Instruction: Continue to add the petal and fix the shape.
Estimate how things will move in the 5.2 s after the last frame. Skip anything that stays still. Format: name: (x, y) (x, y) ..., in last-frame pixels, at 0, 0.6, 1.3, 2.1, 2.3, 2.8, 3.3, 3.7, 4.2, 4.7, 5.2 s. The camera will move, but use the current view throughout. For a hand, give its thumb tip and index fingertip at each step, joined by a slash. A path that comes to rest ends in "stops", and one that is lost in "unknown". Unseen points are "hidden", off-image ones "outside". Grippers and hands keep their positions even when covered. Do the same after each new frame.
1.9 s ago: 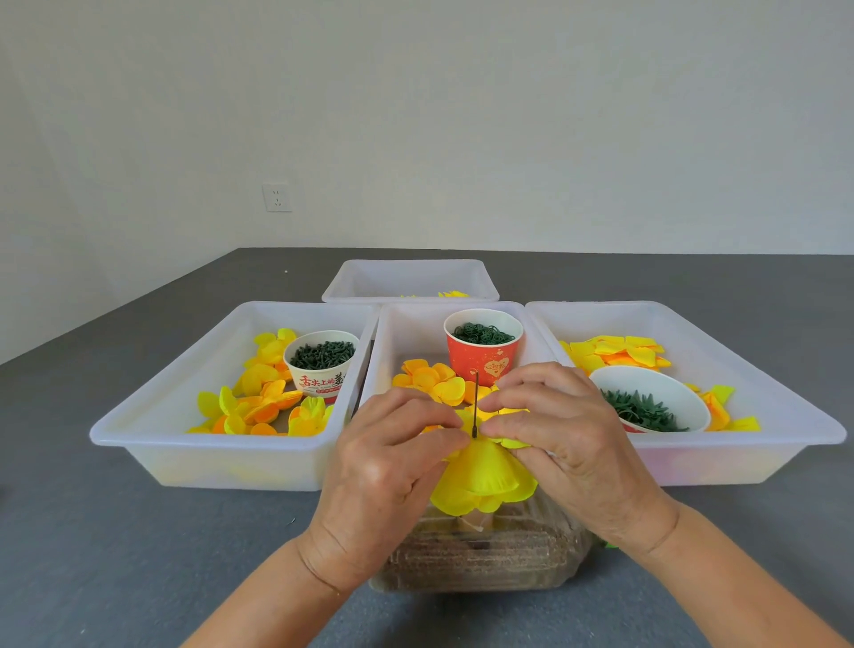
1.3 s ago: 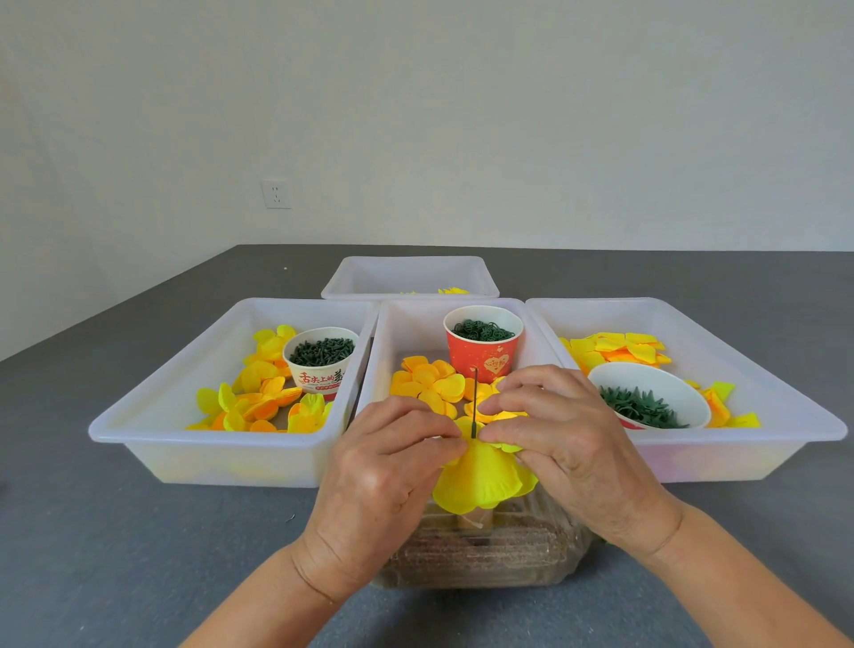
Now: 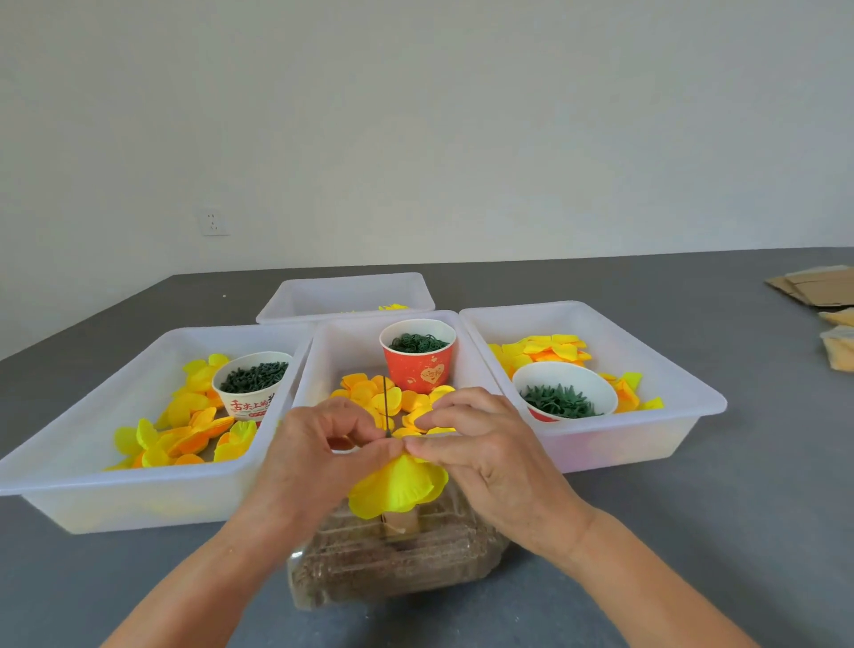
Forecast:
yellow fabric flower on wire stem: (398, 481) (404, 471) (394, 461) (379, 462) (383, 463) (393, 464) (392, 463) (394, 473) (390, 477) stops
yellow four-lobed petal piece: hidden hidden hidden (497, 334) (519, 317) (523, 313) (525, 284) (461, 353) (463, 377) (447, 319) (410, 343)
left hand: (401, 447)/(386, 458) (403, 451)/(391, 453) (411, 445)/(395, 444) (402, 442)/(388, 448) (402, 444)/(388, 449) (409, 444)/(393, 451) (405, 443)/(393, 449) stops
right hand: (431, 449)/(405, 445) (519, 341)/(505, 333) (521, 362)/(515, 365) (509, 336)/(520, 346) (523, 325)/(530, 321) (529, 316)/(535, 313) (531, 293)/(541, 291) (485, 329)/(469, 339) (469, 364)/(466, 356) (438, 324)/(442, 307) (406, 351)/(403, 342)

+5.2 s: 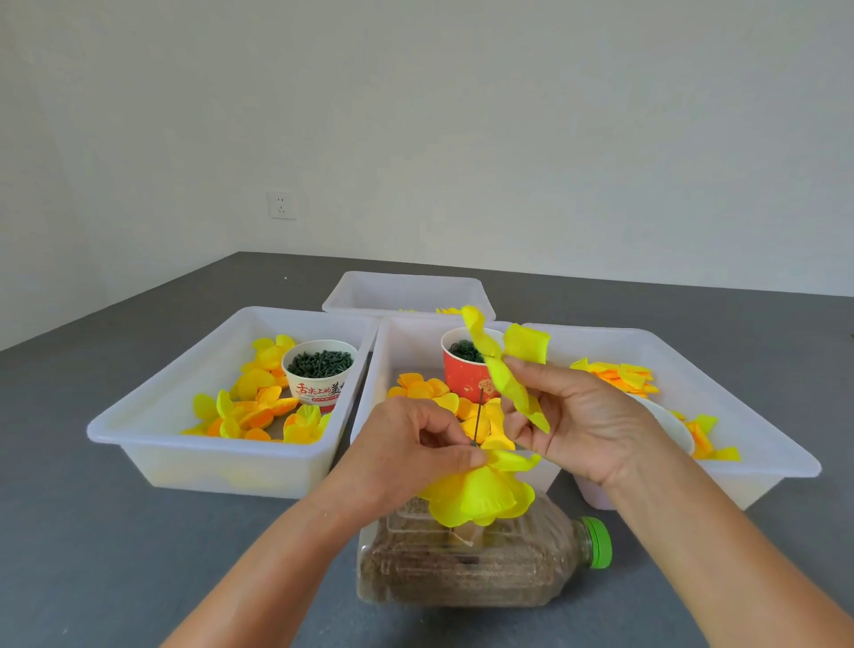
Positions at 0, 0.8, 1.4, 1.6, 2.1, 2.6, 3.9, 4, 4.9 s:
yellow fabric flower on wire stem: (479, 488) (480, 489) (474, 499) (474, 499) (474, 499) (474, 499) (474, 499) (474, 499) (472, 508)
yellow four-lobed petal piece: (506, 361) (481, 393) (485, 395) (484, 401) (480, 433) (480, 439) (476, 465) stops
left hand: (487, 455)/(479, 460) (483, 454)/(480, 448) (431, 394)/(462, 386) (437, 396)/(462, 398) (420, 425)/(453, 421) (433, 441)/(445, 433) (429, 462)/(447, 453) (428, 461)/(447, 453) (426, 483)/(449, 468)
right hand: (503, 369)/(497, 359) (464, 393)/(470, 386) (465, 399)/(476, 397) (475, 395)/(472, 397) (472, 427)/(468, 410) (475, 436)/(472, 407) (473, 463)/(466, 440) (472, 461)/(465, 437) (493, 474)/(488, 411)

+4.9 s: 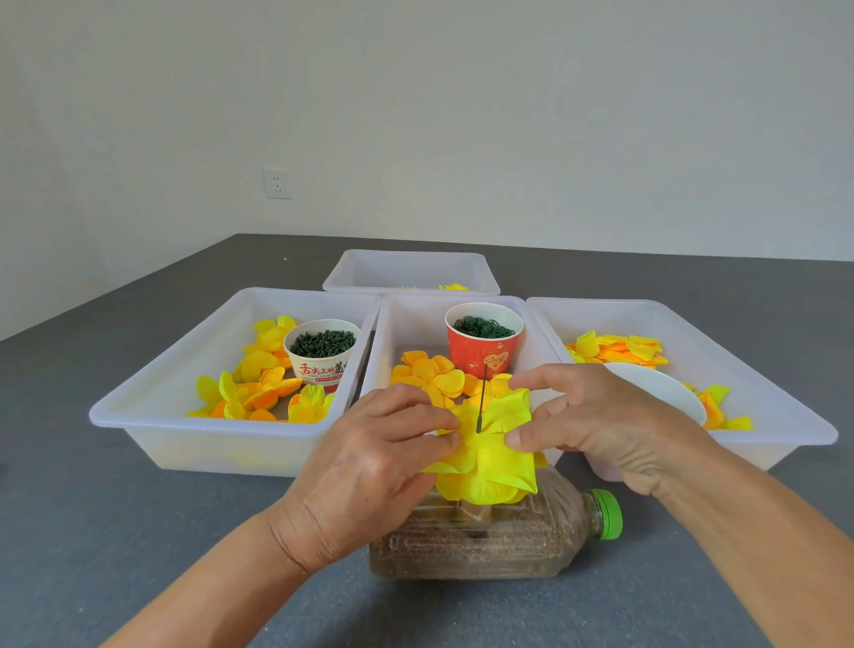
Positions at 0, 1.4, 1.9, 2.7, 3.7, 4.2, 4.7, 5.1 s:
yellow fabric flower on wire stem: (480, 484) (499, 480) (544, 459) (538, 445) (501, 458) (489, 455) (490, 462) (495, 466)
yellow four-lobed petal piece: hidden hidden hidden (613, 303) (483, 351) (483, 362) (486, 388) (485, 393)
left hand: (433, 460)/(456, 444) (486, 441)/(475, 447) (484, 443)/(465, 451) (490, 441)/(478, 450) (492, 434)/(482, 444) (492, 426)/(483, 444) (490, 430)/(494, 441) (484, 430)/(499, 424)
right hand: (501, 449)/(495, 386) (504, 461)/(497, 389) (601, 336)/(589, 333) (611, 306)/(619, 296) (478, 356)/(478, 340) (485, 373)/(472, 355) (489, 393)/(470, 365) (496, 391)/(471, 365)

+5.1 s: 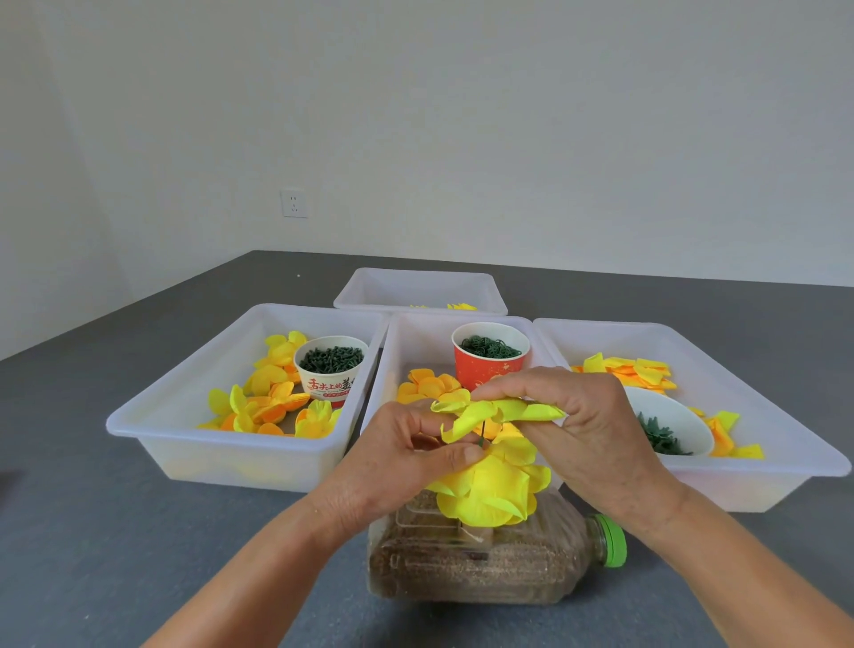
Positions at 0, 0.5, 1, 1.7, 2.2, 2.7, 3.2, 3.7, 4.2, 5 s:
yellow fabric flower on wire stem: (490, 485) (487, 494) (486, 496) (484, 497) (482, 495) (482, 493) (482, 492) (501, 486) (506, 476) (498, 472)
yellow four-lobed petal piece: (487, 413) (484, 439) (480, 448) (483, 459) (481, 460) (482, 462) (486, 469) hidden hidden hidden
left hand: (485, 450)/(500, 444) (454, 460)/(470, 439) (464, 466)/(456, 445) (453, 437)/(461, 443) (454, 440)/(462, 457) (434, 463)/(461, 470) (493, 449)/(484, 449) (502, 462)/(484, 468) (498, 454)/(481, 464) (501, 453)/(481, 461)
right hand: (498, 411)/(474, 385) (495, 433)/(474, 419) (494, 449)/(474, 435) (498, 451)/(476, 441) (499, 452)/(482, 450) (538, 466)/(485, 460) (508, 486)/(485, 467) (602, 364)/(594, 355) (600, 380)/(607, 383) (584, 360)/(585, 361)

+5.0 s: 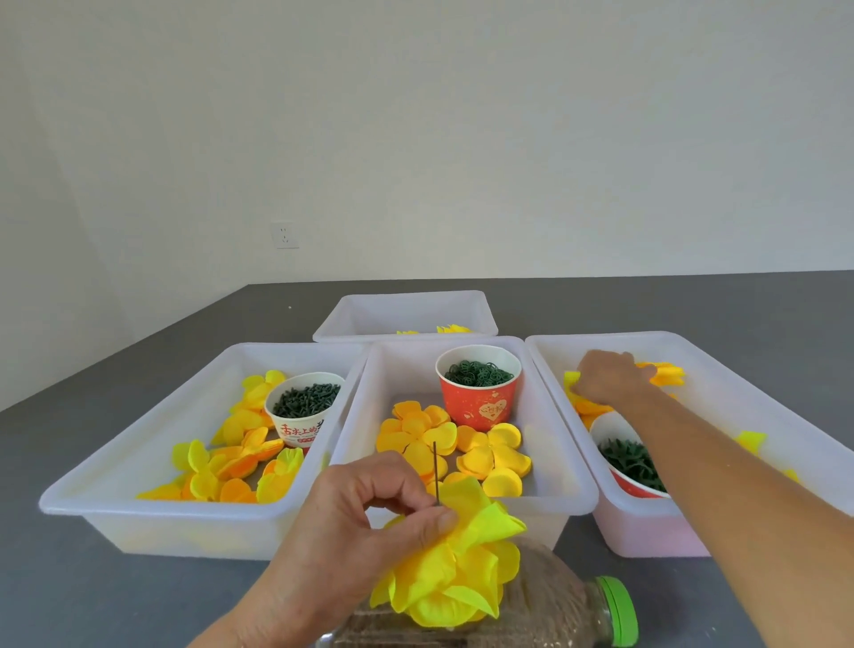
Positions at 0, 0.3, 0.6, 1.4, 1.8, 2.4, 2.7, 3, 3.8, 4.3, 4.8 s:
yellow fabric flower on wire stem: (447, 561) (449, 567) (446, 571) (444, 573) (438, 573) (439, 573) (433, 578) (442, 579) stops
yellow four-lobed petal piece: (572, 381) (585, 351) (571, 342) (459, 438) (430, 450) (434, 466) (436, 480) (452, 497) (440, 493) (438, 509) (439, 520)
left hand: (463, 524)/(436, 539) (461, 525)/(440, 540) (461, 528)/(441, 538) (460, 511)/(443, 531) (459, 508)/(445, 528) (455, 508)/(446, 507) (456, 507)/(445, 505) (428, 518)/(434, 509) (401, 467)/(414, 458) (399, 478)/(402, 476) (397, 496)/(404, 496)
right hand: (583, 380)/(585, 381) (586, 346)/(589, 355) (570, 345)/(575, 340) (451, 430)/(446, 413) (434, 458)/(411, 439) (454, 462)/(430, 433) (453, 482)/(432, 457) (456, 476)/(442, 473) (496, 485)/(475, 467) (479, 500)/(468, 486) (478, 515)/(469, 515)

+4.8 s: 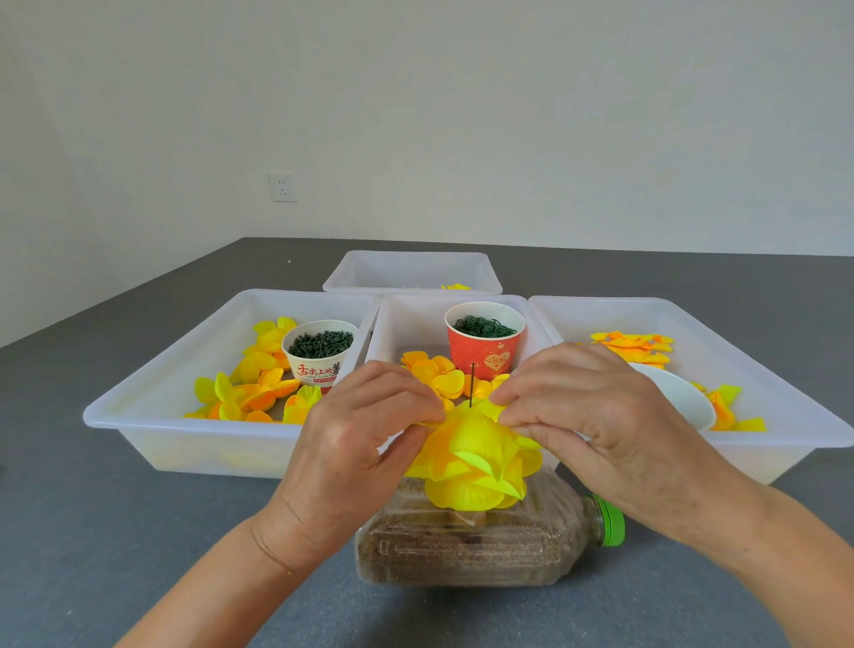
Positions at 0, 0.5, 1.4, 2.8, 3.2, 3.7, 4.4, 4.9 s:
yellow four-lobed petal piece: (471, 429) (471, 431) (474, 437) (473, 446) (483, 440) (483, 439) (481, 439) (474, 459)
left hand: (432, 410)/(438, 411) (432, 416)/(442, 414) (442, 423)/(452, 438) (471, 410)/(472, 420) (474, 426)/(478, 419) (482, 431)/(482, 424) (473, 434)/(474, 421) (481, 434)/(474, 439)
right hand: (508, 422)/(498, 424) (517, 429)/(483, 419) (462, 408)/(455, 395) (466, 434)/(454, 423) (478, 419)/(472, 407) (476, 413)/(472, 399) (469, 400)/(460, 399) (473, 447)/(463, 435)

